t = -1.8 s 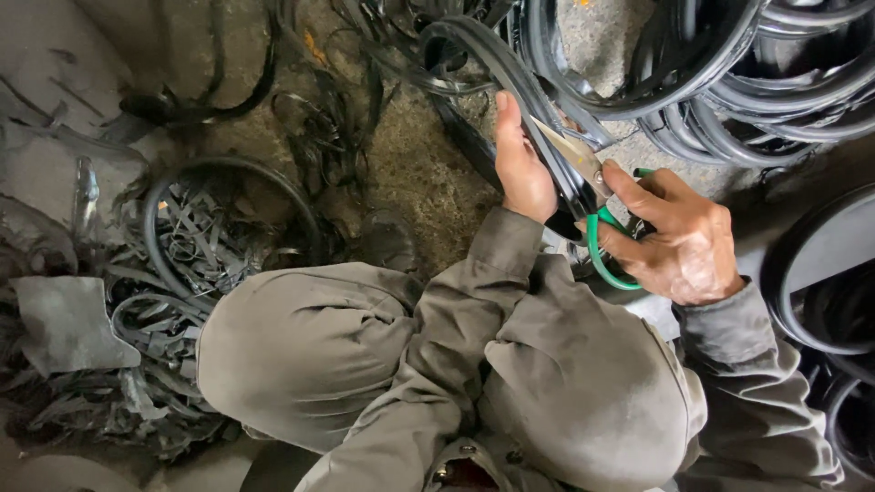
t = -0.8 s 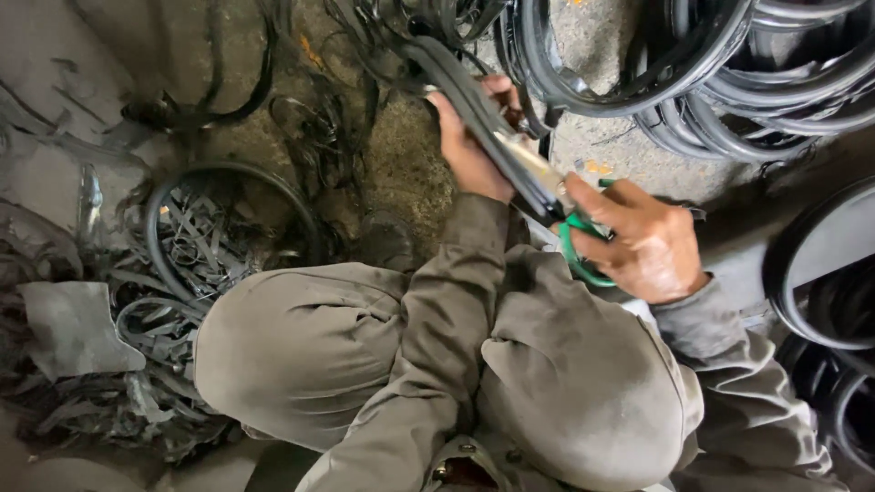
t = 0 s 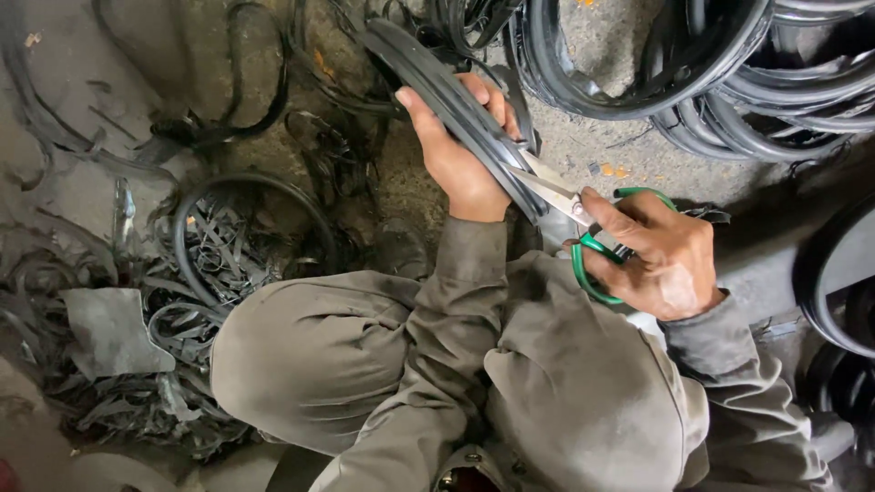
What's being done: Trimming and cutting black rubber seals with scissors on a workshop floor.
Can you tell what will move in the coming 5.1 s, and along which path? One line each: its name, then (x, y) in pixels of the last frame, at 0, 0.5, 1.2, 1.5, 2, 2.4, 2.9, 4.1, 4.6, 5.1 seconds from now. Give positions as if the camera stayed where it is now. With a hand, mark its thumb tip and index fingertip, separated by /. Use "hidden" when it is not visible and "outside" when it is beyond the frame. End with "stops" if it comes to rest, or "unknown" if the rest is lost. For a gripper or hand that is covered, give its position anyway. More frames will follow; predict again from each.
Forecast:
green-handled scissors: (585, 215) (580, 209) (571, 195) (574, 193) (558, 211) (576, 206) (567, 198) (567, 190) (575, 180) (585, 218)
black rubber ring seal: (462, 118) (464, 116) (475, 113) (483, 115) (458, 125) (458, 113) (463, 109) (479, 105) (488, 101) (458, 133)
left hand: (399, 99)/(481, 101) (417, 104)/(493, 107) (441, 103)/(516, 115) (458, 115)/(524, 112) (398, 103)/(463, 89) (410, 102)/(487, 102) (422, 102)/(493, 100) (452, 110)/(515, 114) (470, 108)/(526, 107) (382, 114)/(472, 96)
right hand: (585, 250)/(589, 196) (572, 244)/(581, 187) (568, 230)/(576, 171) (568, 229)/(582, 168) (560, 241)/(559, 192) (574, 236)/(577, 183) (564, 235)/(568, 178) (566, 223)/(564, 173) (576, 218)/(571, 200) (583, 252)/(589, 200)

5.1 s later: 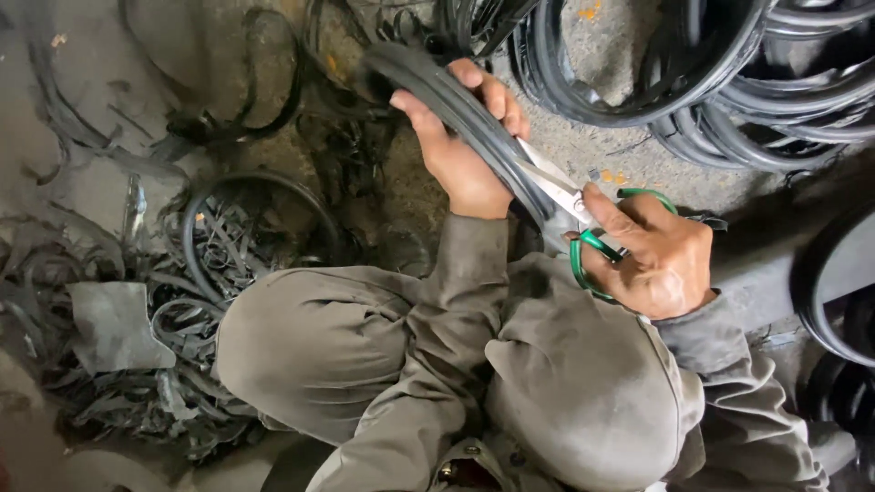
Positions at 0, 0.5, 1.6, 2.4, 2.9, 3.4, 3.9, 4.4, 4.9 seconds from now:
green-handled scissors: (585, 210) (562, 203) (558, 196) (560, 182) (575, 210) (559, 199) (553, 170) (585, 78) (563, 4)
black rubber ring seal: (465, 126) (448, 118) (461, 114) (475, 115) (479, 125) (454, 109) (466, 101) (483, 99) (396, 210)
left hand: (394, 107)/(478, 91) (391, 108)/(465, 94) (419, 104)/(492, 104) (457, 110)/(518, 109) (408, 95)/(482, 74) (404, 102)/(479, 77) (444, 107)/(511, 90) (483, 67)/(520, 84) (296, 150)/(330, 116)
right hand: (583, 245)/(588, 192) (556, 231)/(562, 181) (556, 228)/(559, 172) (560, 213)/(562, 156) (573, 237)/(574, 190) (551, 225)/(560, 175) (559, 212)/(563, 151) (616, 23)/(595, 41) (576, 23)/outside

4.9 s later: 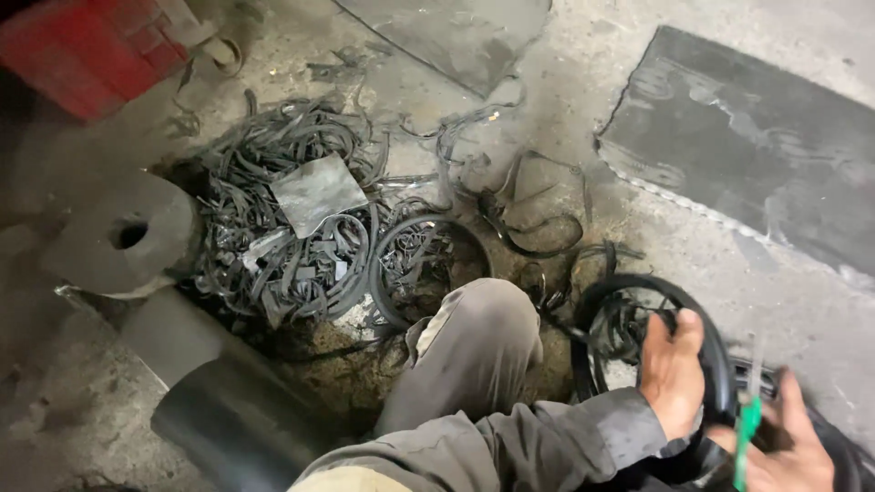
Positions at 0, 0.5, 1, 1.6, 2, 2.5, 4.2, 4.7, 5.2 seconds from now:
green-handled scissors: (751, 407) (755, 383) (760, 353) (768, 324) (731, 355) (688, 350) hidden hidden (657, 337)
black rubber ring seal: (656, 376) (665, 360) (672, 347) (684, 323) (640, 295) (645, 285) (570, 302) (575, 300) (581, 298)
left hand: (684, 314)/(674, 316) (699, 303)/(713, 313) (633, 250)/(635, 236) (636, 329)/(635, 335) (663, 282)/(661, 286) (655, 271)/(659, 276) (580, 289)/(589, 313) unknown

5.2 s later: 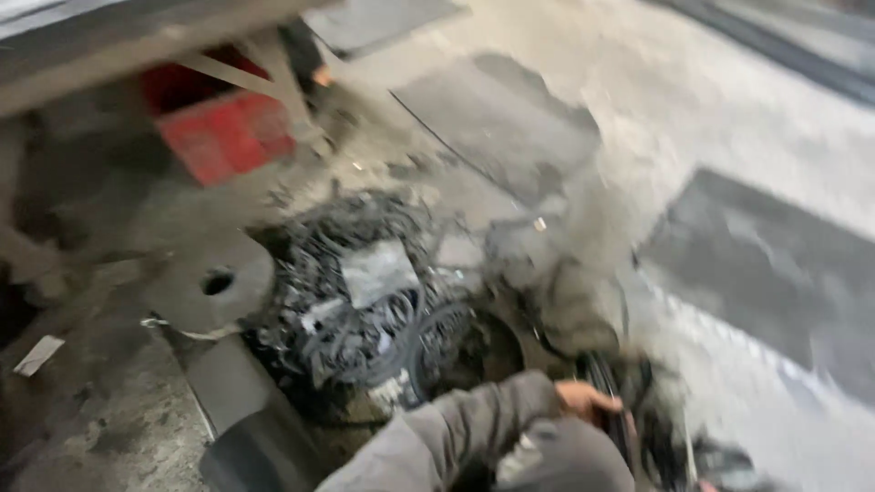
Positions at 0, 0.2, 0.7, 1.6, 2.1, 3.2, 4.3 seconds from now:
green-handled scissors: (690, 467) outside outside outside outside outside outside
black rubber ring seal: (608, 410) (619, 430) (658, 410) (646, 395) (653, 396) (652, 417) (669, 419)
left hand: (620, 409)/(633, 430) (627, 403)/(640, 416) (665, 400)/(671, 394) (646, 391)/(656, 394) (653, 398)/(664, 402) (662, 456)/(673, 457) (660, 390)/(673, 402)
right hand: (711, 471)/(705, 467) outside outside outside outside outside outside

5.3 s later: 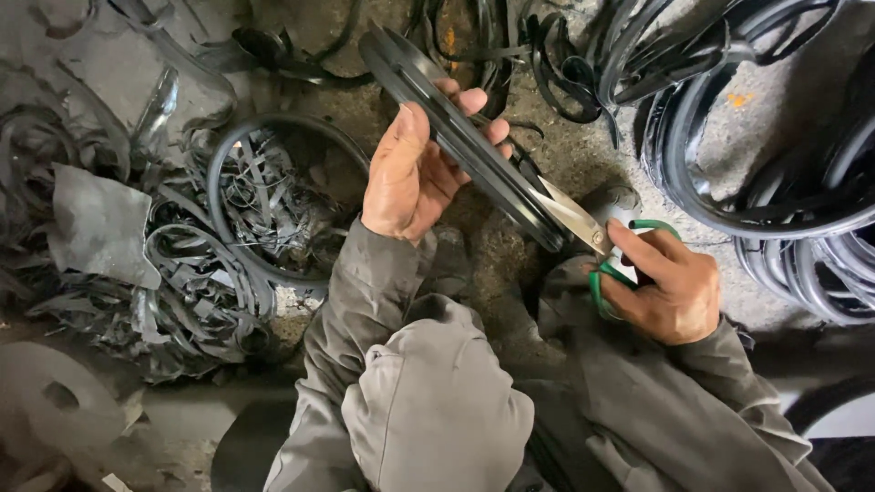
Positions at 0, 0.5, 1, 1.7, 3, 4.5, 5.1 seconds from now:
green-handled scissors: (604, 246) (594, 244) (593, 243) (607, 233) (599, 238) (589, 184) (578, 213)
black rubber ring seal: (465, 141) (472, 144) (478, 148) (490, 147) (498, 151) (506, 160) (527, 181)
left hand: (406, 113)/(449, 87) (428, 123)/(469, 97) (450, 136)/(482, 111) (473, 148)/(506, 133) (492, 159)/(521, 134) (550, 211)/(568, 204) (449, 126)/(509, 128)
right hand: (596, 273)/(612, 222) (587, 273)/(601, 221) (581, 271)/(600, 220) (590, 258)/(618, 206) (586, 268)/(609, 214) (588, 222)/(600, 171) (567, 257)/(565, 192)

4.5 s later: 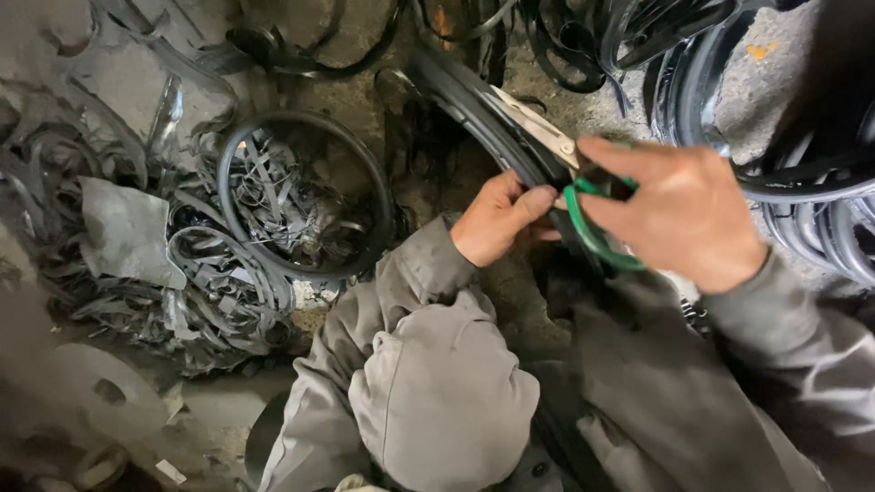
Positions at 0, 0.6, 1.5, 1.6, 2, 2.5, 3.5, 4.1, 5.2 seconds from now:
green-handled scissors: (574, 161) (568, 193) (426, 209) (476, 214) (638, 222) (619, 232) (603, 219) (576, 173) (589, 238)
black rubber ring seal: (495, 144) (512, 164) (428, 103) (432, 112) (475, 135) (482, 132) (493, 141) (505, 149) (492, 156)
left hand: (543, 193)/(564, 184) (424, 113)/(492, 109) (433, 133)/(444, 114) (416, 153)/(427, 150) (443, 144)/(473, 113) (483, 144)/(505, 120) (535, 187)/(543, 175) (545, 202)/(558, 188) (418, 146)/(482, 101)
right hand: (576, 202)/(585, 147) (557, 239)/(553, 171) (451, 258)/(417, 173) (494, 249)/(482, 189) (625, 247)/(653, 189) (617, 259)/(627, 203) (589, 255)/(594, 230) (582, 209)/(579, 155) (571, 276)/(558, 196)

